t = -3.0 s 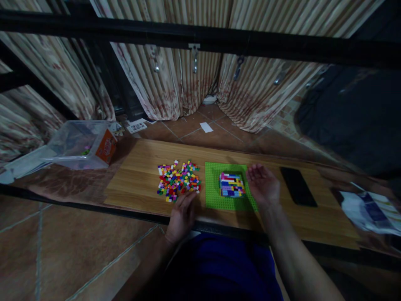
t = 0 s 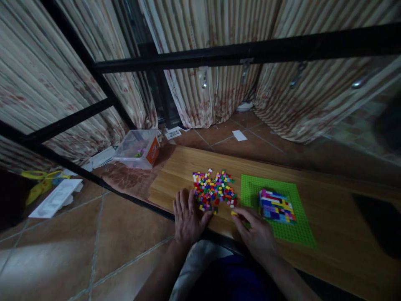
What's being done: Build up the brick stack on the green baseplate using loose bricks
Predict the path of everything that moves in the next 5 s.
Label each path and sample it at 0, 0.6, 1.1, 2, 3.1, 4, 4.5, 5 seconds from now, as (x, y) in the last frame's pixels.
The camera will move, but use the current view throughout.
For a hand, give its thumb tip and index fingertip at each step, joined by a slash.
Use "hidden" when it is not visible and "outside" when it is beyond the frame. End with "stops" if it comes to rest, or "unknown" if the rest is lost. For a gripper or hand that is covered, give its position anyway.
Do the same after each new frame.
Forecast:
yellow brick: (234, 213) (270, 191) (268, 189) (263, 191) hidden hidden hidden (265, 191)
green brick: hidden hidden hidden hidden hidden (227, 174) (252, 182) (233, 201)
left hand: (209, 211)/(192, 191) (223, 199)/(205, 178) (216, 196)/(205, 180) (215, 196)/(206, 182) (213, 195)/(207, 183) (212, 196)/(208, 184) (212, 195)/(207, 185) (234, 207)/(236, 208)
right hand: (236, 216)/(231, 213) (275, 194)/(268, 190) (274, 193)/(264, 191) (267, 187)/(262, 190) (242, 182)/(238, 181) (228, 175)/(226, 177) (255, 180)/(251, 180) (236, 203)/(232, 199)

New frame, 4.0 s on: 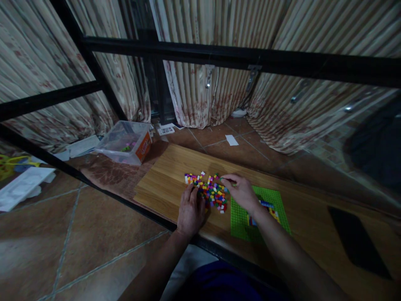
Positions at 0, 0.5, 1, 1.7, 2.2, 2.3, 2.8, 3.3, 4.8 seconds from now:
green brick: (221, 179) (247, 191) (226, 208) (271, 214) (261, 198) (261, 198) (263, 198) (258, 198) (260, 200)
pink brick: hidden hidden hidden (227, 222) (218, 214) (218, 214) (217, 214) hidden (231, 215)
left hand: (204, 200)/(201, 187) (203, 199)/(200, 188) (227, 214)/(228, 215) (231, 224)/(232, 224) (218, 219)/(221, 216) (218, 219)/(221, 215) (218, 219)/(220, 215) (218, 219)/(220, 215) (230, 218)/(232, 207)
right hand: (222, 180)/(219, 181) (250, 188)/(245, 188) (230, 211)/(225, 206) (273, 216)/(265, 215) (262, 200)/(256, 197) (260, 200)/(255, 197) (270, 200)/(264, 192) (258, 194)/(253, 198) (239, 218)/(232, 215)

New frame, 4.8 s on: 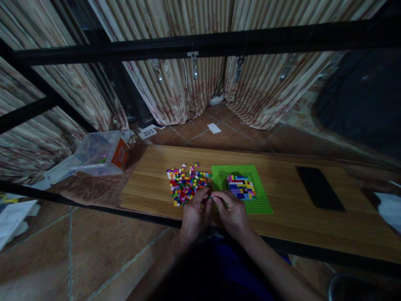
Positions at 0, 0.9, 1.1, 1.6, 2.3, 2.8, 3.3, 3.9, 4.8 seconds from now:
pink brick: (209, 196) (245, 175) (237, 176) (239, 177) (236, 176) (236, 176) hidden hidden hidden
light blue brick: hidden hidden hidden hidden hidden hidden hidden (206, 199) (234, 187)
left hand: (209, 200)/(210, 189) (198, 204)/(202, 196) (199, 204)/(202, 196) (199, 204)/(202, 196) (199, 204)/(202, 197) (200, 204)/(203, 197) (199, 203)/(202, 192) (205, 208)/(207, 193) (206, 202)/(210, 196)
right hand: (216, 197)/(210, 196) (246, 176)/(240, 175) (239, 174)/(235, 174) (240, 175)/(237, 175) (237, 175)/(233, 176) (237, 176)/(232, 177) (234, 183)/(227, 178) (210, 206)/(201, 203) (238, 194)/(232, 189)

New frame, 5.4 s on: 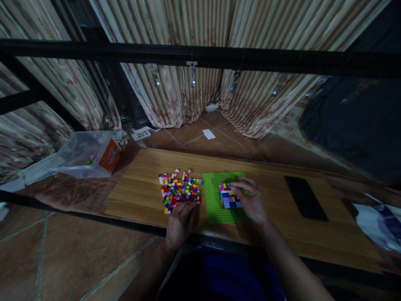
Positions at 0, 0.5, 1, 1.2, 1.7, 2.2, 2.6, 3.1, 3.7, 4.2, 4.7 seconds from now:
red brick: hidden hidden hidden hidden hidden hidden hidden (202, 203) (207, 205) (209, 209) (235, 187)
left hand: (194, 211)/(197, 203) (194, 212)/(198, 204) (195, 212)/(199, 204) (195, 212)/(198, 204) (195, 212)/(198, 205) (194, 212)/(199, 204) (193, 208)/(198, 200) (199, 204)/(203, 197) (208, 208)/(209, 197) (211, 208)/(210, 202) (214, 212)/(211, 200)
right hand: (233, 187)/(231, 185) (230, 187)/(230, 185) (228, 188)/(228, 181) (228, 188)/(227, 182) (227, 187)/(227, 183) (226, 187)/(226, 183) (233, 187)/(230, 183) (204, 206)/(199, 202) (210, 210)/(205, 206) (211, 213)/(207, 205) (235, 190)/(231, 188)

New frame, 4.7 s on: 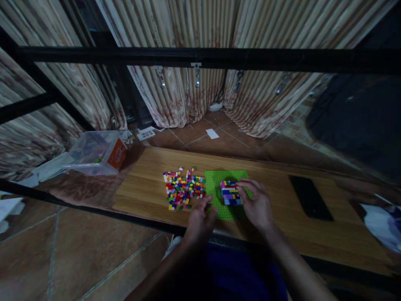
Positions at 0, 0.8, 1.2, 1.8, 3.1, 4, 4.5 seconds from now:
small dark brick: hidden hidden hidden hidden hidden (205, 184) (241, 187)
left hand: (217, 209)/(214, 197) (223, 216)/(223, 185) (223, 216)/(223, 185) (223, 216)/(223, 185) (195, 202)/(177, 184) (192, 194)/(181, 181) (192, 194)/(181, 181)
right hand: (237, 188)/(234, 187) (234, 181)/(230, 182) (234, 181)/(231, 181) (234, 181)/(230, 181) (208, 183)/(206, 181) (208, 185)/(204, 183) (241, 186)/(241, 185)

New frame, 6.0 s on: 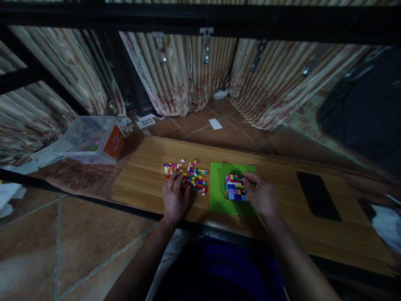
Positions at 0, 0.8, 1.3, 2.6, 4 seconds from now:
left hand: (188, 186)/(184, 176) (188, 186)/(184, 176) (188, 186)/(184, 177) (164, 174)/(161, 163) (208, 195)/(206, 183)
right hand: (244, 178)/(241, 176) (240, 179)/(240, 175) (240, 179)/(240, 176) (254, 181)/(254, 179) (212, 195)/(209, 194)

